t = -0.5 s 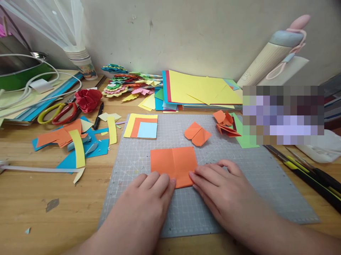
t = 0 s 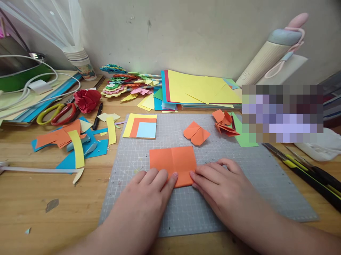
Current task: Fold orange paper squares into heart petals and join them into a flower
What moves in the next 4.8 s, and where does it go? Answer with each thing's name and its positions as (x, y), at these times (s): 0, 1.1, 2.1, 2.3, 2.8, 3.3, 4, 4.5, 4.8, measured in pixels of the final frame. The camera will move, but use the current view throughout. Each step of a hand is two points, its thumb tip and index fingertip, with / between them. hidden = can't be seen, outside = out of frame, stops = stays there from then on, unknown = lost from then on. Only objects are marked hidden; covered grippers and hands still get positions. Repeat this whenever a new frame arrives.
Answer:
left hand: (155, 197)/(175, 177) (164, 193)/(176, 180) (157, 194)/(165, 195) (151, 195)/(163, 197) (154, 188)/(176, 184) (156, 188)/(178, 177) (175, 197)/(181, 193) (173, 197)/(180, 192) (171, 199)/(172, 196)
right hand: (198, 179)/(190, 180) (213, 192)/(207, 199) (164, 209)/(164, 205) (159, 209)/(159, 199) (180, 202)/(176, 192) (209, 197)/(202, 189) (196, 196)/(186, 194) stops

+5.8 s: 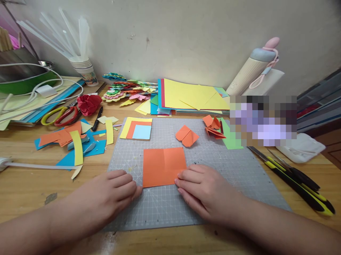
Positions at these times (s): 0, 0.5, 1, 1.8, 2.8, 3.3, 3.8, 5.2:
orange paper sheet: (165, 166) (165, 164) (173, 164) (168, 169) (165, 169) stops
left hand: (130, 193)/(145, 196) (167, 183)/(164, 182) (164, 163)/(157, 164) (160, 192)/(169, 192) unknown
right hand: (182, 189)/(177, 190) (186, 177)/(178, 178) (189, 194)/(183, 178) (184, 188)/(179, 190) (179, 178)/(181, 185) (179, 178)/(181, 185) (179, 178)/(181, 186) (181, 175)/(189, 181)

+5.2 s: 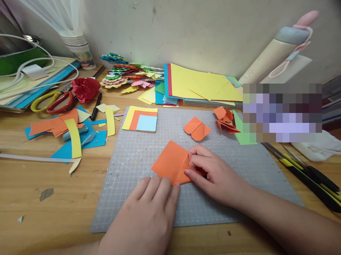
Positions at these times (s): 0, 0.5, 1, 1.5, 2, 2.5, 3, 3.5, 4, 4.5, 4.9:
orange paper sheet: (173, 164) (172, 164) (172, 164) (173, 164) (172, 164) (173, 163) (175, 162) (177, 161) (179, 162) (185, 164) (184, 164)
left hand: (168, 205)/(178, 185) (169, 210)/(178, 188) (171, 210)/(179, 188) (169, 208)/(176, 197) (164, 210)/(170, 202) (173, 212)/(170, 213) (178, 180)/(172, 188) (178, 175)/(181, 177) (181, 178)/(187, 173) (179, 179)/(186, 169) (178, 178)/(186, 168)
right hand: (191, 171)/(201, 178) (189, 170)/(199, 177) (189, 168)/(198, 177) (189, 168)/(199, 176) (190, 169)/(200, 178) (188, 168)/(199, 175) (188, 167)/(198, 173) (187, 167)/(198, 173) (191, 168)/(192, 166) (196, 196)/(182, 190) (210, 185)/(196, 188)

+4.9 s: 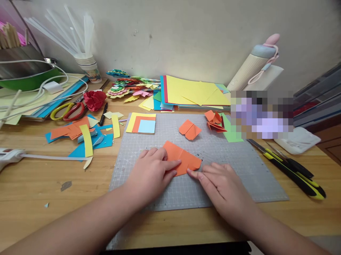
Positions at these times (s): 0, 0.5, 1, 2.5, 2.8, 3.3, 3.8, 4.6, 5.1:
orange paper sheet: (179, 159) (179, 159) (178, 159) (172, 160) (172, 159) (173, 161) (166, 162) stops
left hand: (174, 171)/(181, 163) (172, 168)/(182, 163) (172, 170)/(182, 165) (173, 174)/(166, 181) (174, 175)/(160, 179) (167, 174)/(179, 175) (162, 181)/(163, 187) (162, 164)/(154, 168) (162, 164)/(153, 168)
right hand: (200, 174)/(190, 179) (201, 189)/(186, 175) (188, 199)/(172, 184) (182, 175)/(181, 180) (184, 172)/(181, 175) (187, 168)/(185, 172) (183, 180)/(170, 179) (190, 181)/(170, 181) (188, 185)/(167, 180)

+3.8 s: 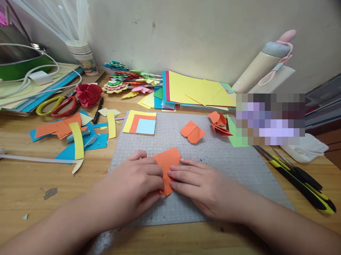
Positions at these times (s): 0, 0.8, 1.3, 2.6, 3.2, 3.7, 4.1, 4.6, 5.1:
left hand: (162, 191)/(163, 199) (161, 170)/(153, 175) (162, 170)/(152, 174) (163, 167)/(159, 167) (163, 167)/(160, 168) (162, 166)/(160, 170) (162, 168)/(158, 170) (163, 167)/(158, 168) (151, 169)/(148, 166)
right hand: (185, 190)/(170, 188) (192, 191)/(170, 190) (191, 196)/(167, 189) (184, 199)/(163, 193) (169, 205)/(161, 190) (154, 207)/(152, 194) (170, 210)/(158, 194) (179, 202)/(168, 202) (177, 209)/(160, 194)

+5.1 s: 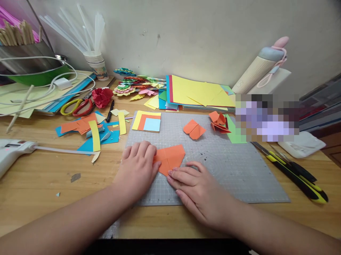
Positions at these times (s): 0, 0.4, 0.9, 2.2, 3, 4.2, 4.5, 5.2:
orange paper sheet: (168, 159) (167, 158) (169, 158) (178, 145) (179, 160) (175, 164) stops
left hand: (157, 160)/(154, 158) (151, 158)/(149, 159) (153, 166)/(163, 163) (168, 145)/(169, 147) (161, 167)/(165, 150) (167, 163)/(163, 171) stops
right hand: (179, 190)/(165, 180) (180, 191)/(166, 183) (181, 190)/(166, 183) (209, 153)/(205, 142) (191, 166)/(192, 173) (181, 161)/(189, 169) (182, 163)/(187, 170) (181, 163)/(191, 170)

